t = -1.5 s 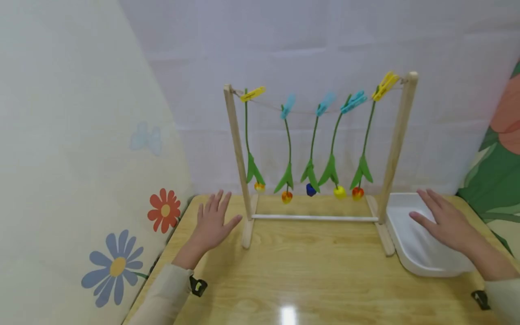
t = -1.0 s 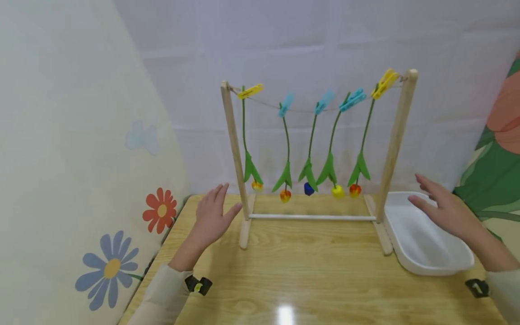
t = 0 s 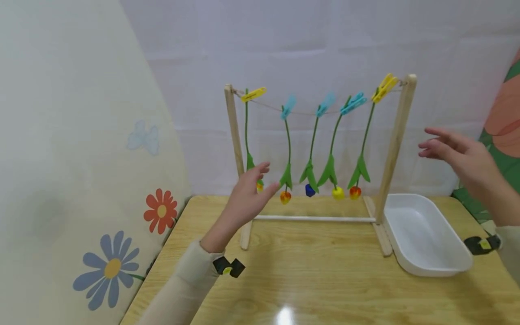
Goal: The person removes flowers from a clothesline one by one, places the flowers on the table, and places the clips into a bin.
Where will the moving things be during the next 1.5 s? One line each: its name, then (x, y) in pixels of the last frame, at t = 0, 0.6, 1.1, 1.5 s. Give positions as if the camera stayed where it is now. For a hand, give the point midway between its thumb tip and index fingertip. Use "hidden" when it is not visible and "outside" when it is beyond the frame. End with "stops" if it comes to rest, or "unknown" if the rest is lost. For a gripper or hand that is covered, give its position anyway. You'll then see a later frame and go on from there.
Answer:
left hand: (258, 172) (285, 161) (307, 156) (318, 150)
right hand: (405, 137) (413, 109) (410, 87) (404, 78)

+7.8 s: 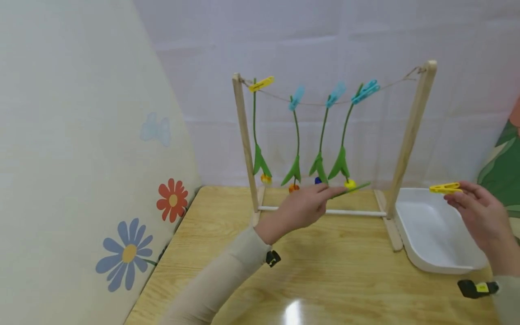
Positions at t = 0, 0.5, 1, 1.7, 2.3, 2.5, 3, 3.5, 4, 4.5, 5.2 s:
red-orange tulip: (318, 199) (287, 213) (285, 219) (291, 223) (292, 222) (294, 220) (293, 226) (296, 227) (304, 232) stops
yellow clothespin: (445, 189) (440, 199) (437, 205) (435, 205) (428, 204) (427, 203) (426, 206) (428, 210) (415, 218) stops
left hand: (318, 195) (318, 211) (317, 220) (318, 227) (318, 229) (319, 228) (320, 231) (321, 232) (318, 232) (320, 207) (315, 161)
right hand: (434, 187) (429, 200) (427, 206) (423, 206) (416, 204) (416, 204) (414, 205) (413, 207) (416, 204) (417, 174) (383, 113)

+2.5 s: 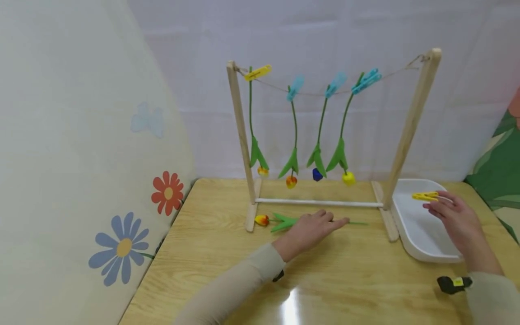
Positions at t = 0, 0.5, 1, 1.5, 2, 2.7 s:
red-orange tulip: (294, 222) (293, 226) (296, 226) (304, 232) stops
yellow clothespin: (425, 196) (424, 199) (425, 202) (413, 211) stops
left hand: (316, 221) (318, 223) (318, 224) (316, 224) (318, 200) (313, 154)
right hand: (414, 196) (411, 197) (410, 199) (414, 196) (416, 166) (384, 104)

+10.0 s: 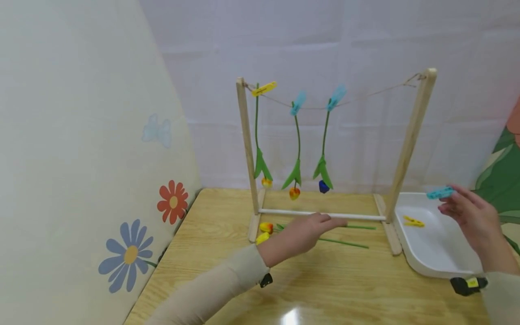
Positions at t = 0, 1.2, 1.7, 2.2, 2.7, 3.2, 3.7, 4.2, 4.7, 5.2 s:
yellow tulip: (305, 229) (289, 239) (289, 240) (291, 240) (307, 250) stops
blue clothespin: (440, 193) (436, 202) (431, 211) (429, 215) (409, 228) stops
left hand: (314, 223) (311, 247) (313, 247) (314, 247) (314, 246) (310, 230) (309, 212) (308, 189) (303, 170) unknown
right hand: (430, 187) (423, 199) (418, 207) (416, 210) (413, 209) (413, 201) (410, 181) (403, 157) (397, 136) unknown

